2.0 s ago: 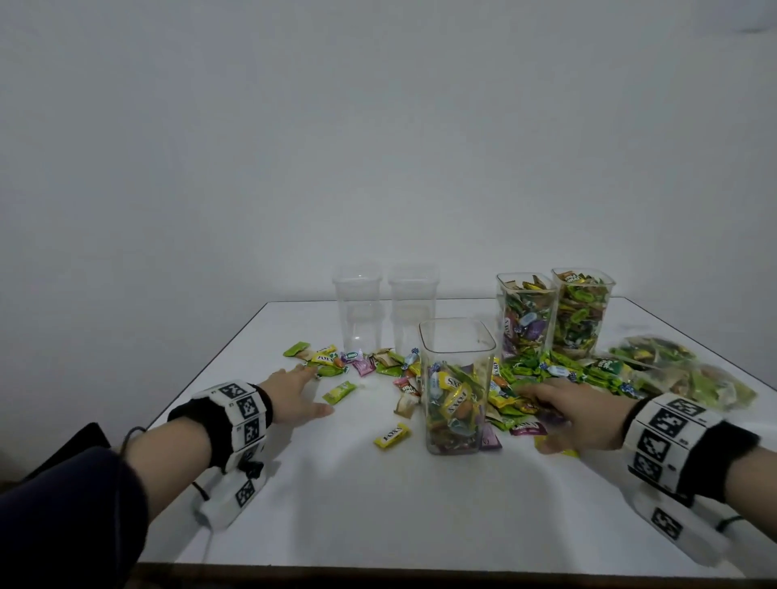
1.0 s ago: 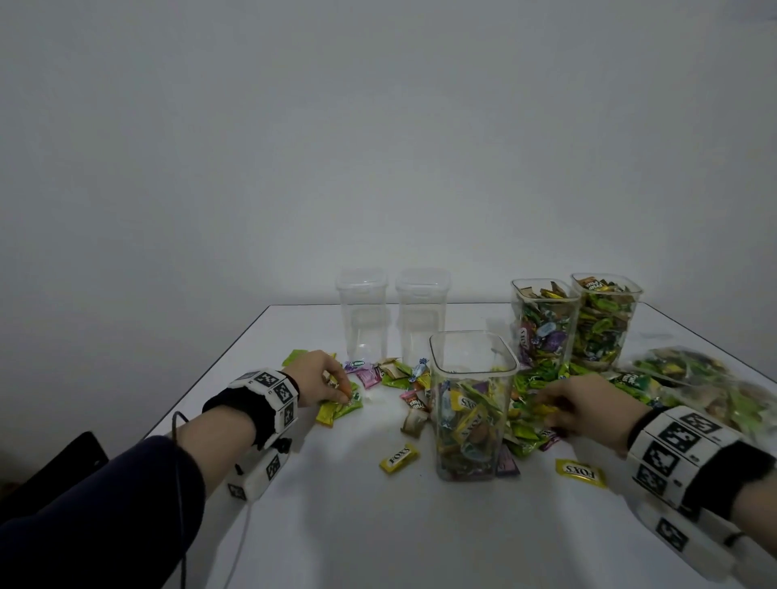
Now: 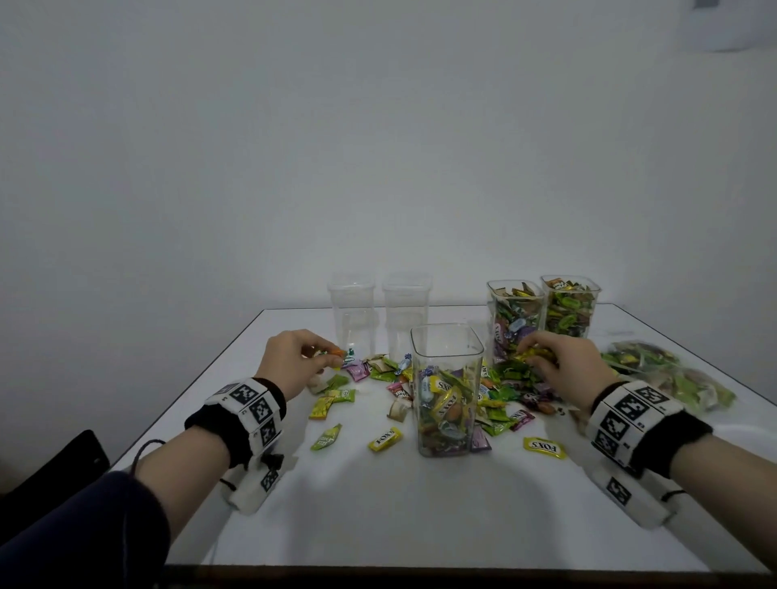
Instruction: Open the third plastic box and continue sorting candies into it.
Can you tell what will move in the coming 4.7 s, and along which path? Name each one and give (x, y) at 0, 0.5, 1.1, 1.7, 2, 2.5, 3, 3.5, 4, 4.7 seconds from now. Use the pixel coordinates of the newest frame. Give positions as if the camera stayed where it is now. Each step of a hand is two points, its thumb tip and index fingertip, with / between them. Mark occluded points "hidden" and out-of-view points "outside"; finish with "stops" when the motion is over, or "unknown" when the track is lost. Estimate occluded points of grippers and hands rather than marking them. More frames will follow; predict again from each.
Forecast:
few orange and yellow candies: (336, 352) (431, 302) hidden hidden hidden hidden hidden hidden hidden hidden
handful of yellow and purple candies: (534, 351) (528, 300) (503, 286) (445, 313) (440, 384) stops
few light green candies: hidden hidden hidden hidden hidden (332, 394) (332, 394) (343, 395) (337, 379) (371, 318)
handful of green and yellow candies: hidden hidden hidden hidden hidden hidden (503, 416) (503, 409) (503, 378) (530, 338)
left hand: (342, 361)/(342, 352) (432, 299)/(432, 291) (453, 336)/(446, 323) (451, 351)/(418, 321) (439, 358)/(406, 314) (322, 461)/(329, 413) (340, 447)/(342, 386) (348, 414)/(352, 378) (343, 397)/(344, 377) (381, 333)/(373, 311)
right hand: (529, 356)/(520, 352) (518, 301)/(509, 294) (499, 283)/(490, 272) (435, 314)/(426, 306) (471, 317)/(455, 319) (555, 455)/(535, 411) (505, 449)/(501, 378) (498, 430)/(482, 403) (507, 378)/(494, 380) (522, 342)/(512, 336)

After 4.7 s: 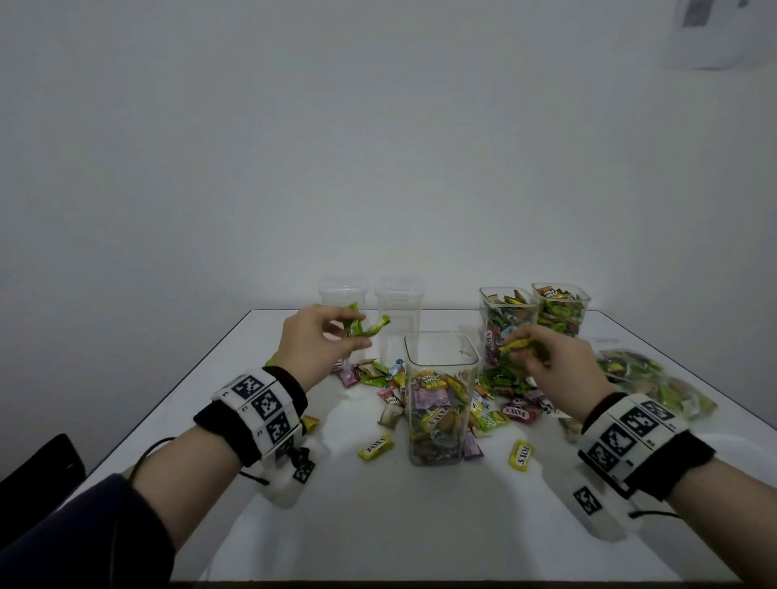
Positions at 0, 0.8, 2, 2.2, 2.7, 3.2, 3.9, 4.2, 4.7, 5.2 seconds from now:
few light green candies: (365, 325) (453, 325) hidden hidden hidden hidden hidden hidden hidden hidden
handful of green and yellow candies: (523, 347) (533, 326) (429, 356) stops
few pink and dark candies: hidden hidden hidden hidden hidden (391, 411) (389, 407) (386, 406) (382, 405) (358, 367)
handful of green candies: hidden hidden hidden hidden hidden (490, 420) (496, 422) (503, 415) (511, 393) (519, 370)
left hand: (374, 340)/(367, 317) (459, 343)/(448, 322) (448, 386)/(413, 325) (449, 386)/(410, 323) (369, 473)/(373, 408) (384, 451)/(389, 411) (400, 442)/(418, 403) (393, 428)/(407, 409) (381, 416)/(383, 407) (362, 374)/(360, 366)
right hand: (515, 351)/(505, 345) (521, 327)/(516, 319) (441, 333)/(423, 330) (471, 329)/(454, 327) (549, 463)/(523, 434) (520, 473)/(496, 409) (493, 446)/(474, 417) (499, 434)/(486, 414) (511, 401)/(498, 398) (524, 377)/(501, 367)

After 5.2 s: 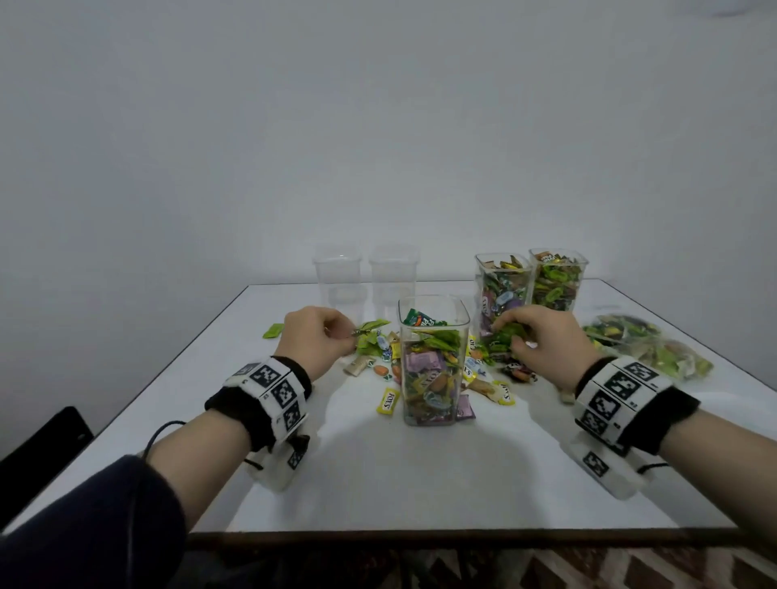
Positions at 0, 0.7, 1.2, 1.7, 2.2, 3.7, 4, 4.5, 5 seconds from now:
few pink and dark candies: (352, 333) (427, 285) (431, 316) hidden hidden hidden hidden hidden hidden
handful of green candies: (512, 333) (482, 268) (457, 268) (438, 318) hidden hidden hidden hidden hidden
few lime green candies: hidden hidden hidden hidden hidden (367, 349) (364, 363) (365, 345) (345, 330)
few beige candies: hidden hidden hidden hidden (484, 390) (479, 376) (482, 377) (483, 358) (489, 350)
left hand: (356, 339)/(353, 332) (430, 286)/(429, 271) (436, 312)/(406, 277) (435, 341)/(406, 290) (426, 350)/(396, 294) (373, 370)/(374, 337) (363, 376)/(365, 359) (363, 349)/(362, 341) (345, 327)/(339, 327)
right hand: (517, 339)/(494, 330) (484, 282)/(463, 261) (468, 278)/(442, 265) (456, 290)/(432, 297) (469, 285)/(452, 293) (482, 387)/(465, 354) (492, 385)/(478, 369) (497, 355)/(489, 354) (499, 342)/(489, 341)

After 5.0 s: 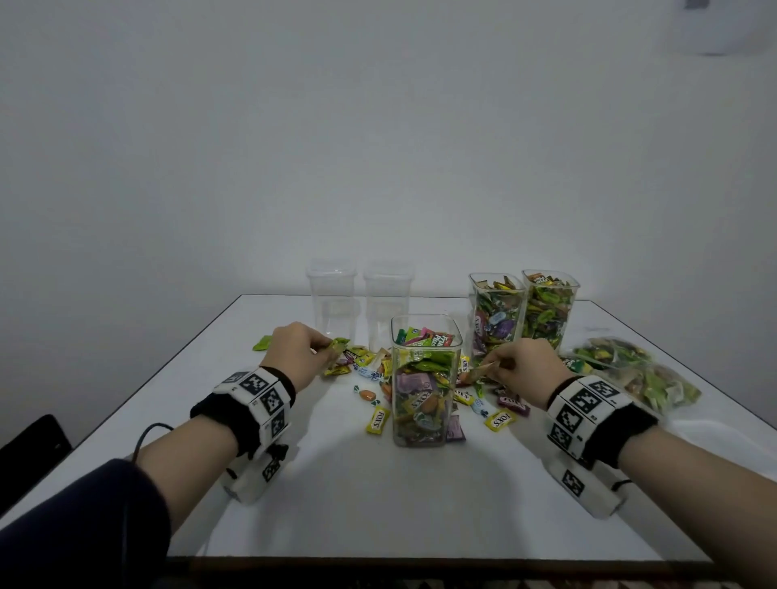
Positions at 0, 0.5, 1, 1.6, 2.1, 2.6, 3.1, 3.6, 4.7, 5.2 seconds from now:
few lime green candies: (336, 346) (390, 289) (433, 322) (418, 331) hidden hidden hidden hidden hidden hidden
few beige candies: (481, 372) (494, 342) (473, 309) (434, 329) (428, 334) (428, 334) (428, 334) hidden hidden hidden
few pink candies: hidden hidden hidden hidden hidden hidden hidden (339, 360) (344, 368) (342, 326)
few blue and purple candies: hidden hidden hidden hidden hidden hidden hidden (487, 394) (484, 373) (484, 323)
left hand: (337, 343)/(331, 343) (385, 294)/(384, 287) (426, 332)/(418, 329) (405, 319)/(416, 319) (434, 330)/(418, 316) (427, 340)/(421, 327) (354, 381)/(356, 358) (344, 388)/(334, 347) (351, 382)/(354, 371) (350, 329)/(349, 321)
right hand: (491, 364)/(481, 362) (512, 334)/(483, 335) (494, 303)/(467, 300) (462, 312)/(419, 306) (433, 323)/(436, 313) (434, 330)/(423, 323) (502, 399)/(488, 385) (480, 423)/(467, 375) (486, 362)/(480, 363) (493, 314)/(486, 310)

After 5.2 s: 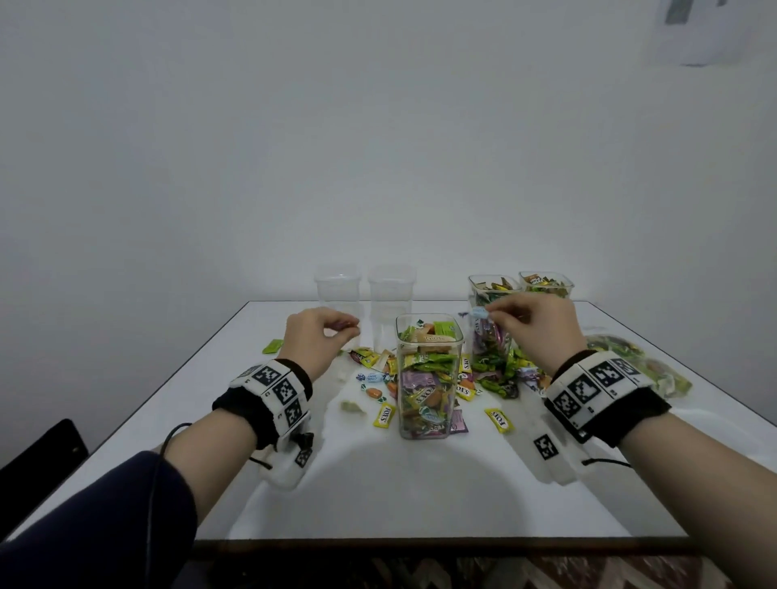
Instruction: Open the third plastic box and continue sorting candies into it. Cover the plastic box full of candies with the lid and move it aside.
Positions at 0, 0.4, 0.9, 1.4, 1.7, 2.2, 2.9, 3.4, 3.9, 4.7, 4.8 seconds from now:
clear plastic box of candies: (427, 378) (427, 378) (427, 378) (427, 378) (427, 378) (429, 375) (440, 297) (437, 296) (439, 309) stops
empty clear plastic box with lid: (392, 307) (392, 307) (392, 307) (392, 307) (392, 307) (392, 307) (390, 295) (389, 290) (391, 288) (398, 291) (400, 284)
few pink candies: (350, 325) (416, 303) (416, 328) (422, 332) hidden hidden hidden hidden hidden hidden hidden
few blue and purple candies: (483, 319) (450, 303) (440, 324) (439, 330) (438, 328) hidden hidden hidden hidden hidden hidden
left hand: (357, 328)/(356, 320) (429, 302)/(428, 291) (423, 322)/(420, 314) (433, 328)/(433, 324) (435, 326)/(417, 291) (441, 380)/(423, 334) (443, 312)/(421, 260) (387, 293)/(399, 256) (404, 278)/(401, 262) (394, 289)/(401, 264) (397, 281)/(404, 255)
right hand: (491, 311)/(484, 308) (450, 289)/(445, 286) (427, 299)/(428, 297) (440, 328)/(428, 328) (437, 322)/(433, 310) (415, 324)/(427, 282) (409, 274)/(414, 237) (410, 296)/(428, 256) (415, 296)/(425, 270) (405, 303)/(422, 248) (406, 297)/(423, 238)

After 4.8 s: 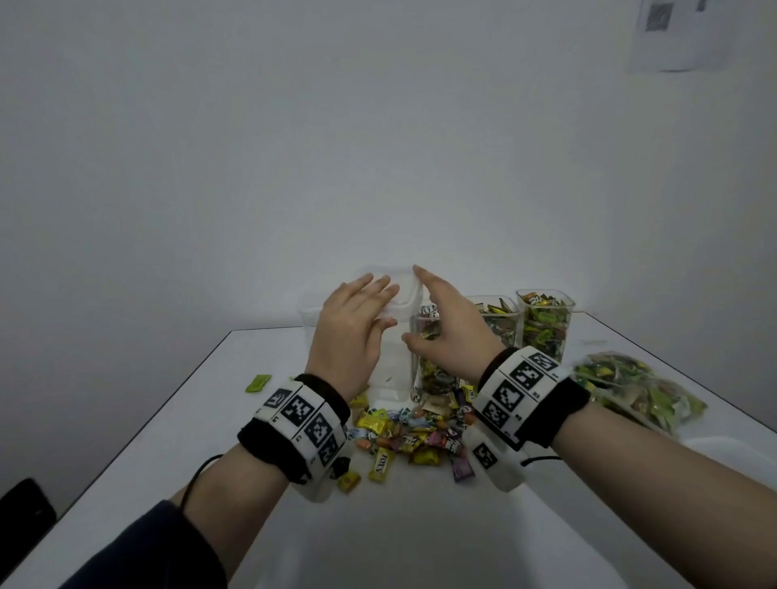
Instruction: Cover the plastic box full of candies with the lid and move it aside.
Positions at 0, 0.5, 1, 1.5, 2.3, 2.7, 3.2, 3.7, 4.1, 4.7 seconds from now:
empty clear plastic box with lid: (391, 335) (428, 414) (441, 477) (439, 456) (433, 453) (433, 452) (435, 457) (435, 456) (439, 463) (430, 472)
left hand: (387, 317)/(393, 288) (412, 363)/(391, 308) (411, 408)/(400, 376) (412, 387)/(402, 359) (416, 393)/(412, 349) (418, 391)/(412, 351) (419, 394)/(412, 355) (421, 389)/(413, 351) (404, 388)/(406, 367) (426, 425)/(377, 366)
right hand: (398, 333)/(413, 266) (441, 396)/(447, 324) (444, 413)/(440, 386) (440, 383)/(429, 368) (445, 387)/(429, 366) (444, 386)/(441, 352) (440, 393)/(447, 347) (444, 405)/(429, 356) (460, 379)/(458, 379) (433, 395)/(425, 373)

